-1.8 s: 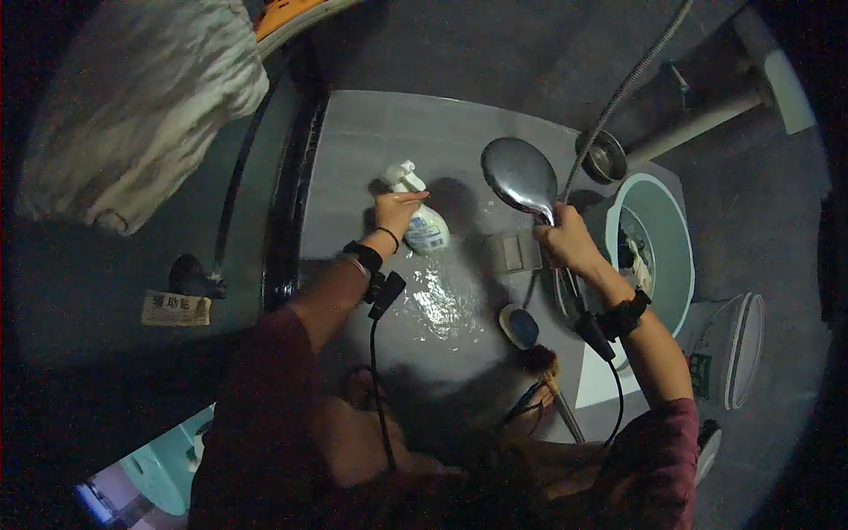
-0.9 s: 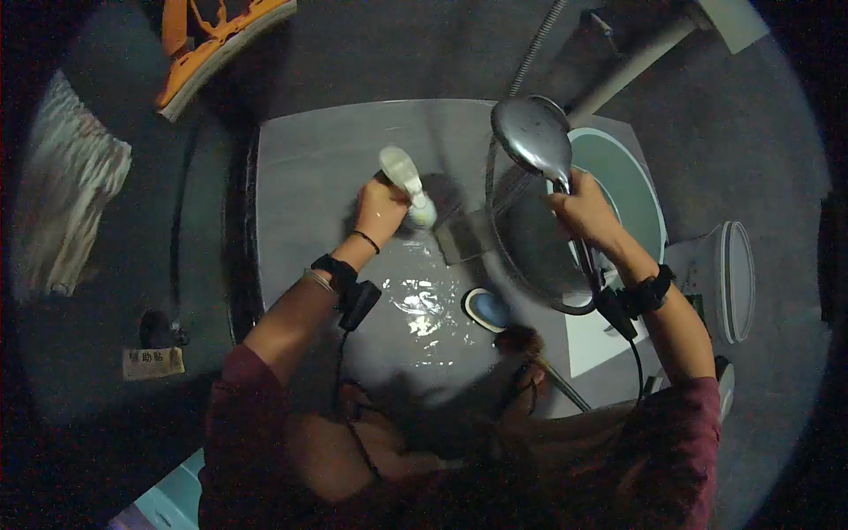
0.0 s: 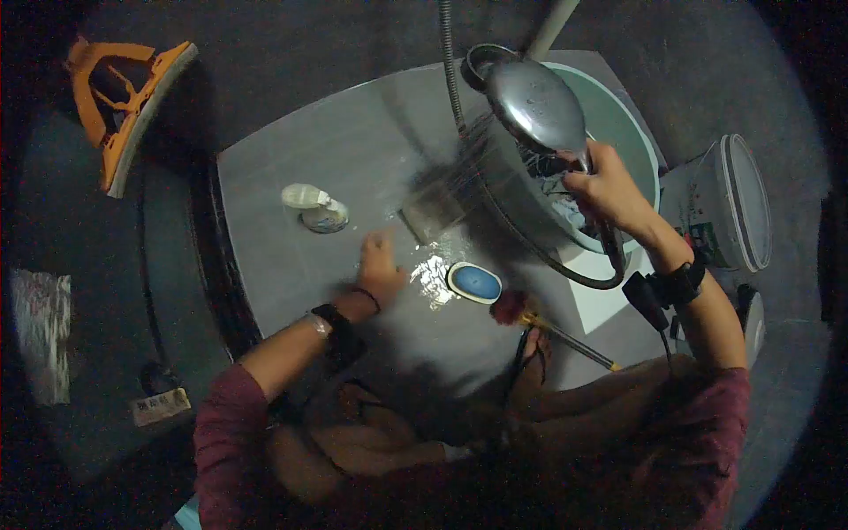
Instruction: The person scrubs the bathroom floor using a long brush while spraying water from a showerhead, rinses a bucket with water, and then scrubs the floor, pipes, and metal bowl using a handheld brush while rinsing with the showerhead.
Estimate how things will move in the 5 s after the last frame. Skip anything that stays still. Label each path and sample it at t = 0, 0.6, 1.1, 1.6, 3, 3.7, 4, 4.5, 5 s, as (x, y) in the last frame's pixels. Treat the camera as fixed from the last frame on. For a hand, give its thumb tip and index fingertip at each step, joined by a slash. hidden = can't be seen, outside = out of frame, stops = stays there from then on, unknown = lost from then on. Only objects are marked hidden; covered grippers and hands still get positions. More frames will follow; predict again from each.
chrome showerhead: (543, 117) (505, 127) (522, 98) (528, 86) (485, 29) (504, 48) (502, 51) (484, 80) (502, 88)
white spray bottle: (318, 209) (318, 209) (318, 209) (318, 209) (307, 200) (298, 263) (312, 263) (332, 249) (239, 183)
clear plastic holder box: (431, 215) (423, 200) (442, 208) (434, 283) (302, 290) (302, 290) (302, 290) (324, 281) (248, 202)
left hand: (398, 261)/(384, 222) (393, 194)/(404, 204) (397, 188)/(423, 199) (402, 244)/(418, 268) (309, 196)/(295, 181) (308, 268)/(309, 244) (320, 271)/(316, 233) (337, 275)/(323, 244) (258, 203)/(233, 183)
right hand: (566, 176)/(564, 162) (531, 182)/(539, 171) (544, 158)/(550, 150) (550, 142)/(552, 127) (501, 105)/(507, 79) (513, 113)/(510, 94) (514, 117)/(513, 99) (500, 139)/(497, 120) (511, 147)/(509, 124)

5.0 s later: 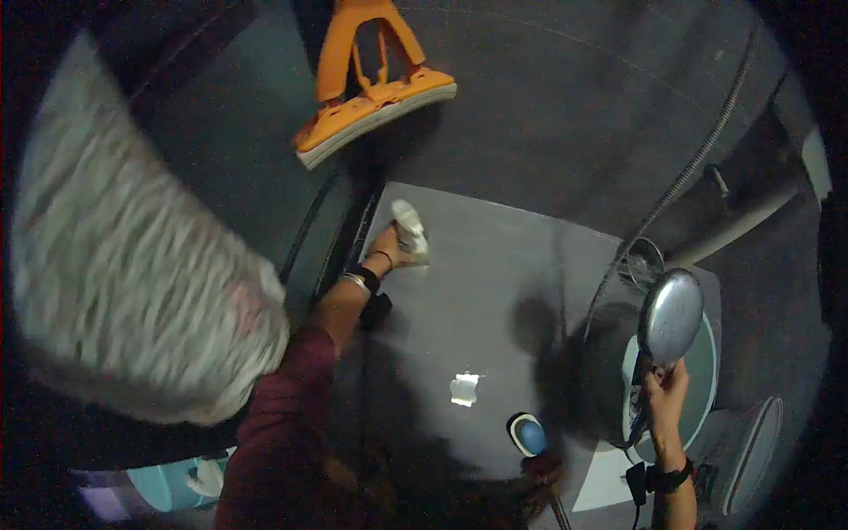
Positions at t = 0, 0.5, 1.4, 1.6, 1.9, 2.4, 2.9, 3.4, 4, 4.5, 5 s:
chrome showerhead: (669, 325) (665, 337) (789, 374) (798, 381) (798, 327) hidden hidden (778, 427) (733, 468) (748, 482) (748, 487)
white spray bottle: (411, 231) (406, 177) (420, 187) stops
clear plastic holder box: (413, 257) (408, 204) (395, 200) (395, 200) (395, 200) (395, 200) (395, 200) (395, 200) (395, 200) (395, 200) hidden
green basin with laundry: (652, 384) (652, 384) (658, 383) (656, 383) (654, 377) (643, 374) (633, 372) (594, 360) (605, 363) (601, 361) (603, 322)
left hand: (414, 258)/(400, 222) (415, 203)/(381, 185) (646, 352)/(651, 323) (639, 369)/(649, 333) (626, 364)/(628, 326) (628, 346)/(629, 319) (613, 355)/(605, 339) (591, 331)/(571, 316) (625, 407)/(639, 368) (635, 459)/(634, 457) (653, 404)/(655, 401)
right hand: (647, 370)/(657, 354) (646, 380)/(658, 360) (769, 420)/(769, 419) (776, 413)/(774, 417) (781, 359)/(779, 365) unknown

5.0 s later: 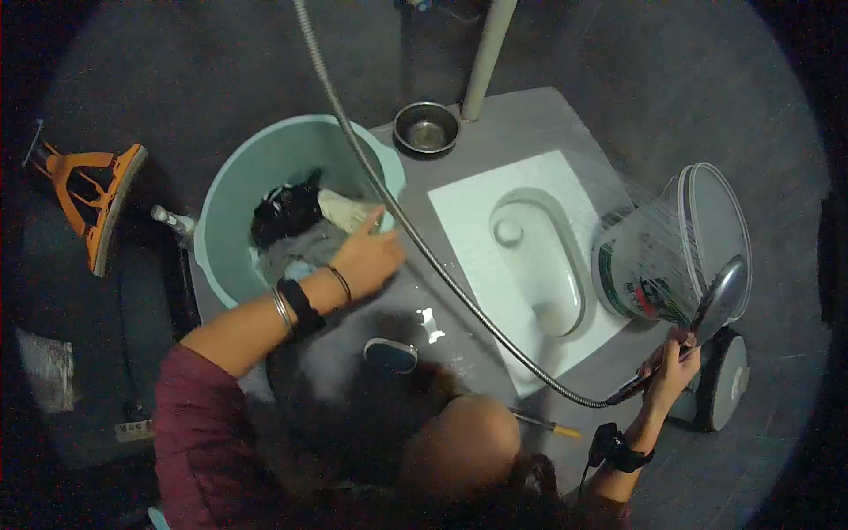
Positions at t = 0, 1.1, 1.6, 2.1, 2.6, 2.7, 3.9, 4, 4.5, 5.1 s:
chrome showerhead: (716, 305) (466, 178) (333, 252) (379, 293) (359, 284) (360, 281) (370, 272) (374, 275) (419, 184) (575, 214)
green basin with laundry: (298, 216) (270, 192) stops
long-handled brush with red bristles: (522, 417) (522, 417) (522, 417) (522, 417) (500, 399) (514, 400) (585, 484) stops
large white printed bucket: (673, 249) (673, 249) (673, 249) (673, 249) (673, 249) (673, 249) (682, 250) (685, 249) (622, 256) (584, 263)
left hand: (384, 262)/(389, 257) (438, 293)/(421, 250) (285, 335)/(281, 319) (317, 359)/(309, 345) (300, 342)/(292, 326) (302, 337)/(293, 324) (313, 334)/(308, 321) (319, 341)/(313, 329) (353, 292)/(338, 257) (469, 301)/(449, 282)
right hand: (674, 332)/(674, 332) (435, 231)/(438, 236) (415, 345)/(410, 324) (392, 269)/(373, 270) (489, 401)/(494, 391) (505, 401)/(509, 395) (732, 304)/(708, 301) (725, 303)/(705, 298) (632, 364)/(644, 356) (610, 366)/(621, 359)

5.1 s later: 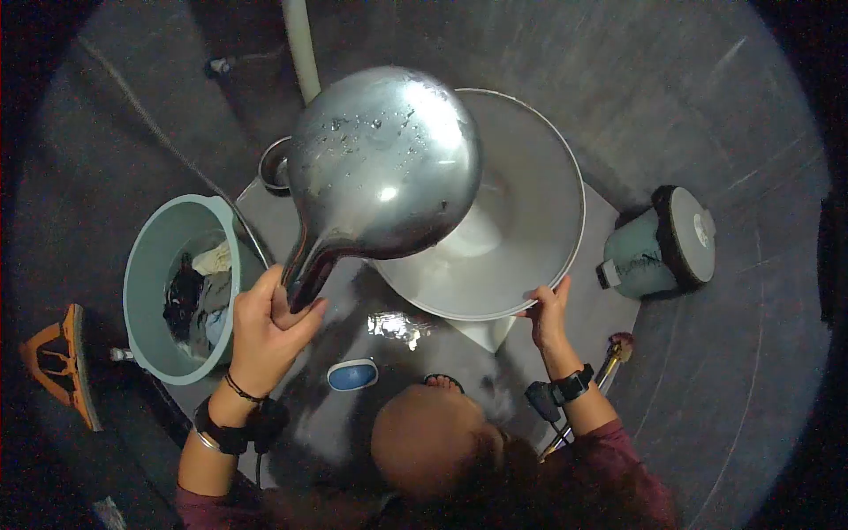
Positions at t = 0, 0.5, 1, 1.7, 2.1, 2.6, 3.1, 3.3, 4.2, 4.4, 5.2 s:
chrome showerhead: (375, 176) (358, 172) (379, 93) (378, 119) (284, 75) (134, 190) (194, 247) (188, 292) (160, 336) (167, 331) (133, 301)
large white printed bucket: (477, 205) (478, 213) (479, 202) (474, 192) (468, 187) (479, 192) (543, 307) (503, 358) (497, 316) (481, 323) (379, 242)
left hand: (318, 301)/(292, 295) (329, 301)/(315, 294) (346, 238)/(317, 249) (335, 241)/(304, 251) (302, 194)/(288, 218) (153, 275)/(161, 289) (197, 335)/(196, 331) (202, 359)/(195, 358) (180, 400)/(173, 393) (184, 396)/(178, 389) (164, 380)/(164, 384)
right hand: (537, 286)/(548, 274) (538, 292)/(547, 279) (547, 274)/(535, 267) (545, 265)/(522, 262) (547, 268)/(526, 261) (563, 277)/(543, 267) (673, 332)/(657, 323) (632, 286)/(625, 297) (445, 179)/(476, 186) (432, 186)/(461, 198) (509, 148)/(529, 194)

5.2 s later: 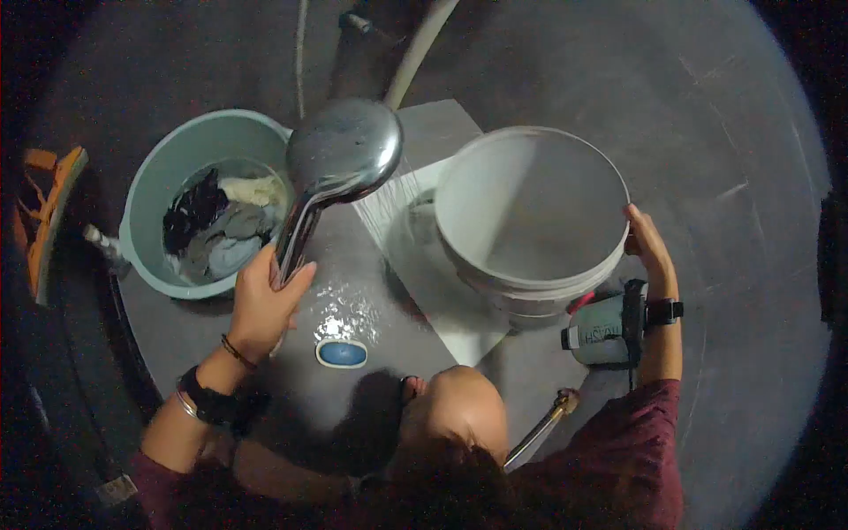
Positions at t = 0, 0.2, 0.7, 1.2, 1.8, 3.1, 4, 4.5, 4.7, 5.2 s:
chrome showerhead: (338, 159) (320, 140) (346, 139) (372, 152) (336, 190) (357, 157) (412, 95) (432, 123) (444, 146) (426, 159)
large white printed bucket: (530, 225) (484, 202) (478, 238) (498, 229) (491, 233) (488, 229) (456, 250) (472, 243) (465, 261) (454, 258)
left hand: (315, 265)/(298, 272) (302, 263)/(290, 265) (323, 263)/(310, 264) (335, 269)/(321, 261) (313, 291)/(288, 289) (315, 298)/(290, 302) (352, 217)/(328, 197) (403, 193)/(376, 174) (416, 254)/(386, 226) (388, 272)/(370, 258)
right hand: (625, 202)/(621, 225) (590, 204)/(582, 209) (563, 233)/(563, 230) (577, 260)/(574, 256) (567, 236)/(586, 210) (577, 214)/(576, 205) (559, 209)/(557, 214) (558, 214)/(555, 210) (553, 223)/(551, 226) (538, 236)/(534, 238)

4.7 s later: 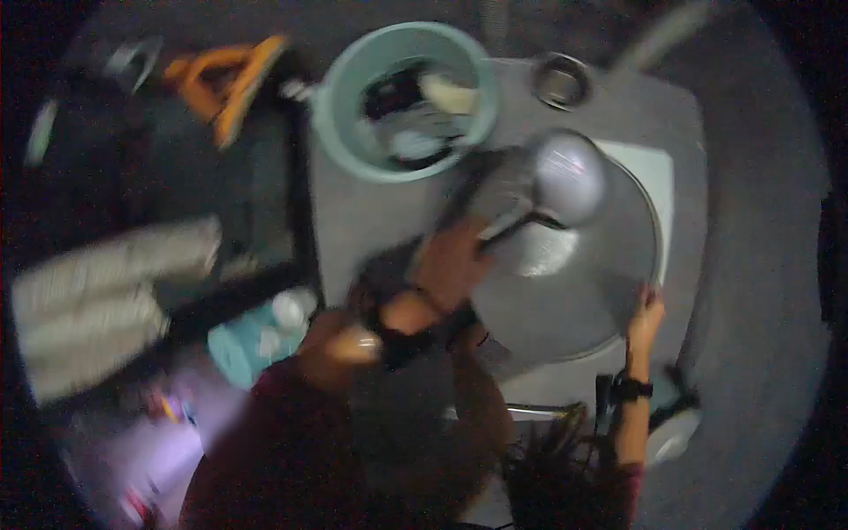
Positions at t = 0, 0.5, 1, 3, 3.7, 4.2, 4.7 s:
chrome showerhead: (560, 185) (536, 191) (510, 167) (545, 123) (554, 124) (550, 126) (556, 121)
left hand: (484, 252)/(478, 224) (466, 249)/(464, 234) (464, 232)/(456, 203) (495, 188)/(492, 146) (510, 186)/(506, 145) (502, 188)/(495, 141) (514, 176)/(506, 136)
right hand: (644, 284)/(647, 282) (635, 279)/(637, 276) (537, 250)/(539, 242) (478, 249)/(477, 246) (489, 271)/(488, 274) (528, 259)/(536, 255) (496, 199)/(499, 189)

